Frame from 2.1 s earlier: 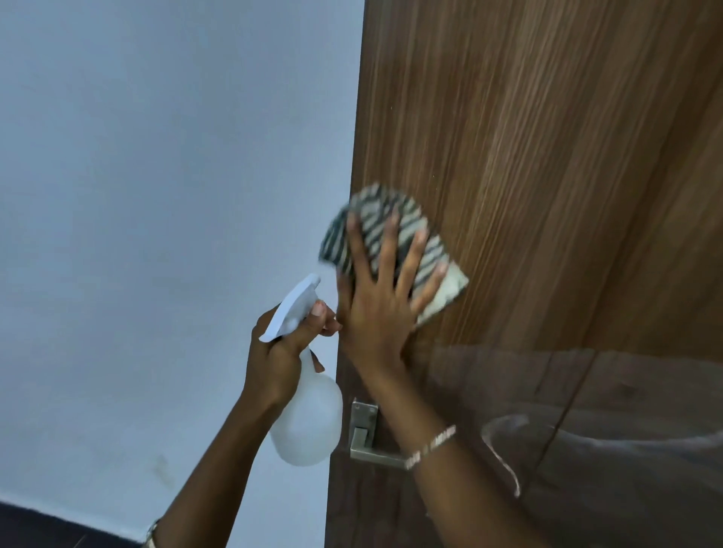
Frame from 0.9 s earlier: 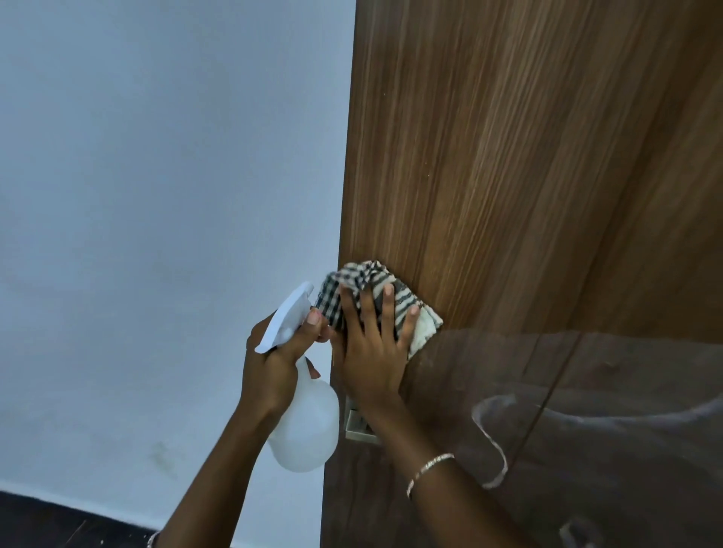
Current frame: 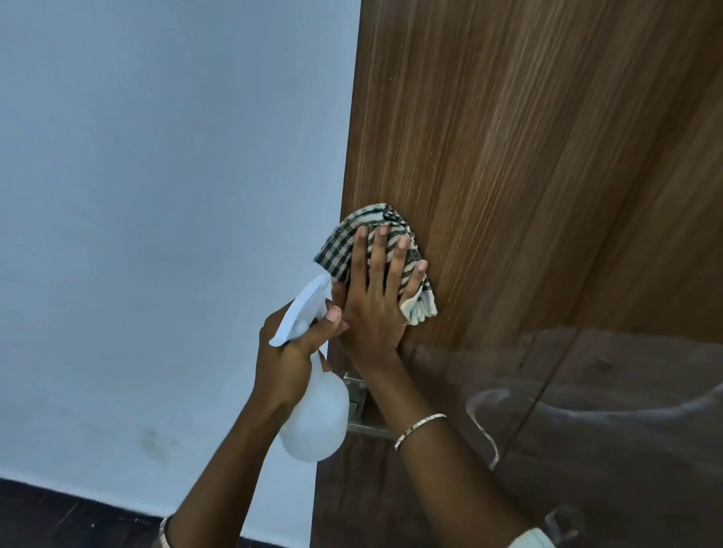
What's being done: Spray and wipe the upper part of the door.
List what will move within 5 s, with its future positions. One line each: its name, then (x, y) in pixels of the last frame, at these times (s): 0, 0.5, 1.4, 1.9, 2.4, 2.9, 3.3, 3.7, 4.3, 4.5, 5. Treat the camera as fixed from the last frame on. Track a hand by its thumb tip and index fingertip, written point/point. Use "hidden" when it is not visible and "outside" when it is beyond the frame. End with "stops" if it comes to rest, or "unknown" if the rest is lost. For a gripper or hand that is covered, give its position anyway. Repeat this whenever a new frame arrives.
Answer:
white spray bottle: (314, 384) (334, 395) (417, 412) (528, 439) (544, 460) (466, 413) (408, 398) (418, 403) (527, 415) (563, 428) (631, 455)
black and white checked cloth: (377, 258) (500, 271) (482, 272) (617, 306) (631, 280) (576, 272) (489, 266) (684, 311) outside outside outside
left hand: (339, 311)/(324, 298) (367, 319)/(349, 307) (430, 329)/(422, 318) (537, 351)/(526, 345) (558, 366)/(529, 365) (469, 328)/(465, 323) (436, 319)/(428, 318) (448, 332)/(429, 323) (550, 342)/(531, 339) (585, 352)/(560, 349) (649, 379)/(613, 368)
right hand: (335, 269)/(369, 228) (449, 265)/(497, 249) (444, 287)/(473, 246) (569, 304)/(618, 272) (587, 277)/(621, 239) (536, 284)/(563, 244) (437, 264)/(483, 228) (634, 299)/(687, 278) (692, 322)/outside outside outside

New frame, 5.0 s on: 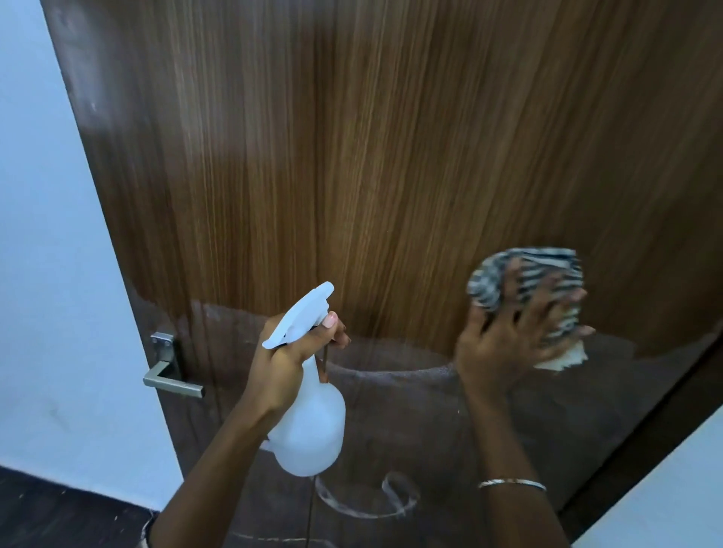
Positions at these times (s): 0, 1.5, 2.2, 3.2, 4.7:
white spray bottle: (308, 393) (327, 401) (374, 413) (442, 423) (485, 455)
black and white checked cloth: (531, 299) (490, 270) (629, 300) (525, 306) (684, 310)
left hand: (328, 321)/(334, 318) (343, 325)/(343, 317) (391, 339)/(387, 329) (470, 348)/(452, 341) (516, 390)/(507, 383)
right hand: (487, 294)/(530, 265) (439, 258)/(481, 229) (573, 288)/(622, 263) (479, 320)/(501, 284) (633, 313)/(672, 282)

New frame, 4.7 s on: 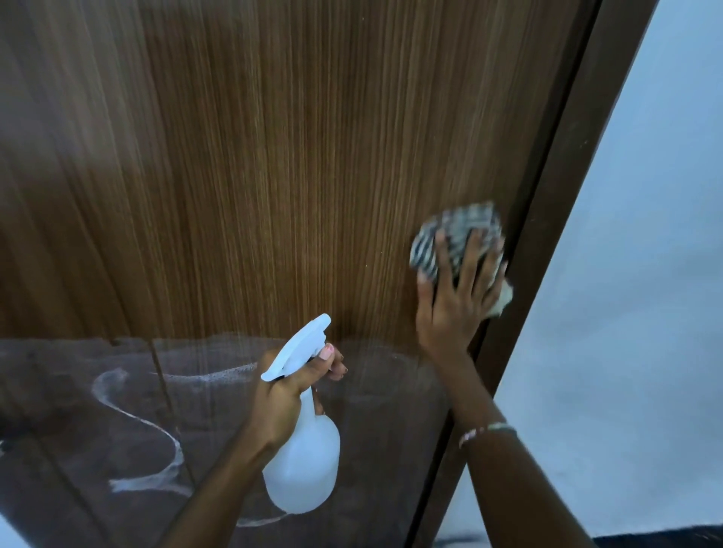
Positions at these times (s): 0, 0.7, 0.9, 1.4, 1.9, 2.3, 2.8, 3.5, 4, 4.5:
white spray bottle: (304, 425) (295, 474) (283, 480) (270, 486) (261, 458) (253, 455) (225, 462) (169, 490) (116, 510) (52, 529)
black and white checked cloth: (461, 255) (449, 348) (467, 305) (430, 346) (398, 289) (368, 247) (333, 323) (259, 267) (203, 287) (164, 352)
left hand: (325, 355)/(330, 351) (334, 392)/(326, 405) (318, 394)/(316, 402) (293, 410)/(298, 408) (283, 380)/(280, 378) (274, 383)/(271, 380) (239, 395)/(239, 384) (187, 408)/(186, 409) (140, 438)/(124, 436) (69, 442)/(76, 436)
right hand: (428, 265)/(450, 233) (428, 354)/(452, 326) (441, 308)/(471, 281) (400, 349)/(422, 319) (361, 306)/(374, 269) (325, 280)/(326, 239) (304, 348)/(288, 316) (224, 302)/(208, 264) (172, 321)/(146, 284) (152, 379)/(102, 356)

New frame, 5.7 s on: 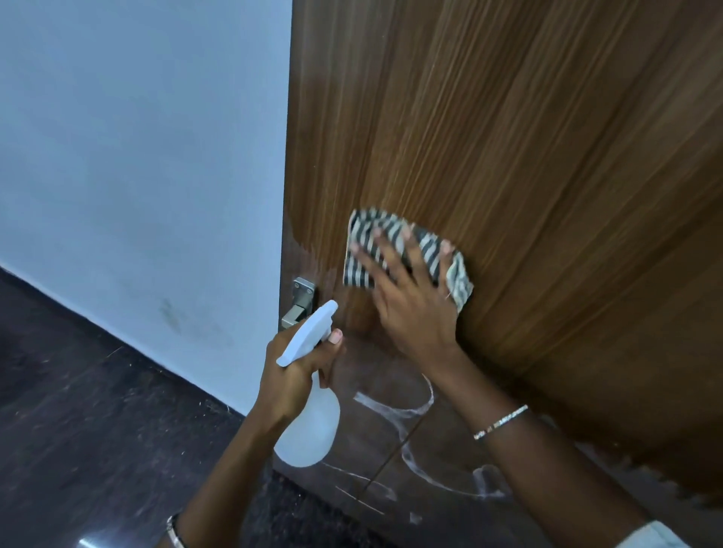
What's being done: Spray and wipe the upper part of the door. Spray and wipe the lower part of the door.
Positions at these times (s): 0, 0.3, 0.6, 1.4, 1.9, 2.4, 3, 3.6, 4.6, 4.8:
white spray bottle: (312, 394) (286, 387) (265, 375) (238, 364) (232, 358) (225, 350) (208, 363) (214, 373) (193, 344) (190, 323)
black and white checked cloth: (404, 255) (364, 309) (370, 254) (346, 271) (334, 250) (317, 269) (346, 339) (339, 351) (284, 330) (279, 311)
left hand: (335, 335)/(327, 319) (311, 331)/(311, 321) (289, 320)/(290, 307) (261, 309)/(266, 303) (255, 302)/(261, 298) (249, 300)/(257, 296) (234, 314)/(241, 315) (241, 325)/(248, 327) (221, 303)/(229, 305) (223, 287)/(230, 290)
right hand: (379, 277)/(364, 240) (361, 326)/(327, 301) (350, 274)/(332, 239) (346, 286)/(310, 259) (323, 269)/(297, 234) (306, 290)/(286, 261) (337, 353)/(322, 326) (330, 371)/(322, 344) (268, 347)/(277, 315) (258, 317)/(285, 299)

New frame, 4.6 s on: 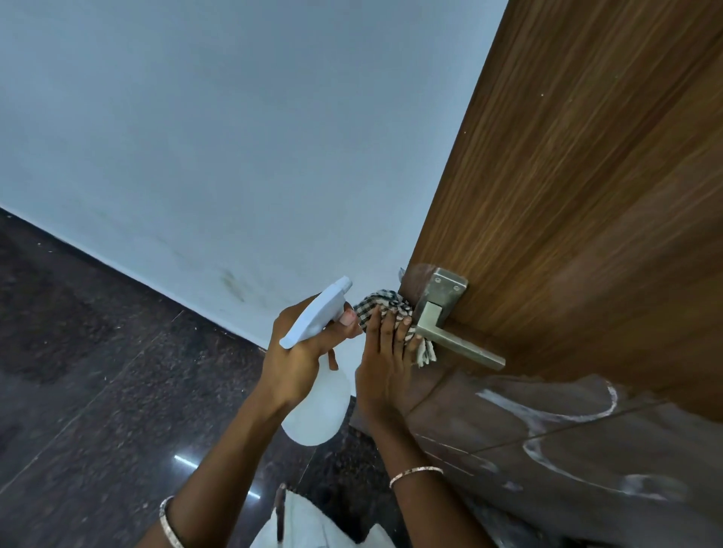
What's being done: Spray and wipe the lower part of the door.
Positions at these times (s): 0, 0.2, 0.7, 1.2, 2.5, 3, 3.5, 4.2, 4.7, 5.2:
white spray bottle: (319, 374) (308, 345) (285, 304) (243, 341) (387, 420) (473, 478) (468, 484) (461, 485) (474, 492) (497, 502)
black and white checked cloth: (392, 321) (390, 302) (413, 269) (403, 291) (533, 320) outside (611, 347) (560, 376) (541, 372) (652, 432)
left hand: (345, 316)/(349, 314) (344, 293)/(345, 291) (323, 258)/(329, 260) (288, 300)/(297, 303) (441, 390)/(436, 366) (533, 442)/(509, 419) (513, 436)/(496, 424) (490, 440)/(486, 424) (505, 440)/(504, 431) (531, 455)/(529, 440)
right hand: (372, 341)/(384, 305) (362, 310)/(398, 287) (382, 287)/(423, 261) (370, 309)/(405, 281) (481, 328)/(522, 298) outside (549, 356)/(583, 321) (525, 385)/(524, 360) (504, 383)/(496, 357) (614, 433)/(601, 407)

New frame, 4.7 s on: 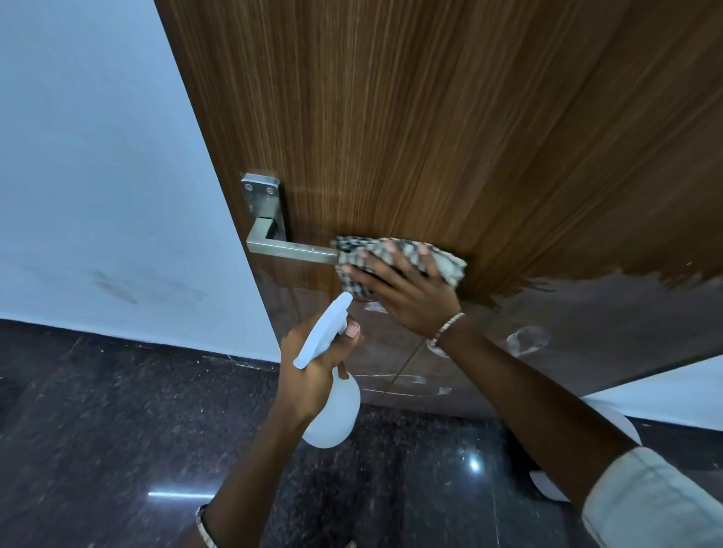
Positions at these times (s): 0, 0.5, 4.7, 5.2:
white spray bottle: (332, 382) (352, 382) (711, 345) (680, 362)
black and white checked cloth: (398, 264) (499, 287) hidden outside
left hand: (354, 326)/(353, 319) (377, 331)/(373, 318) outside (716, 316)/(690, 321)
right hand: (373, 286)/(352, 261) (476, 301)/(455, 279) unknown

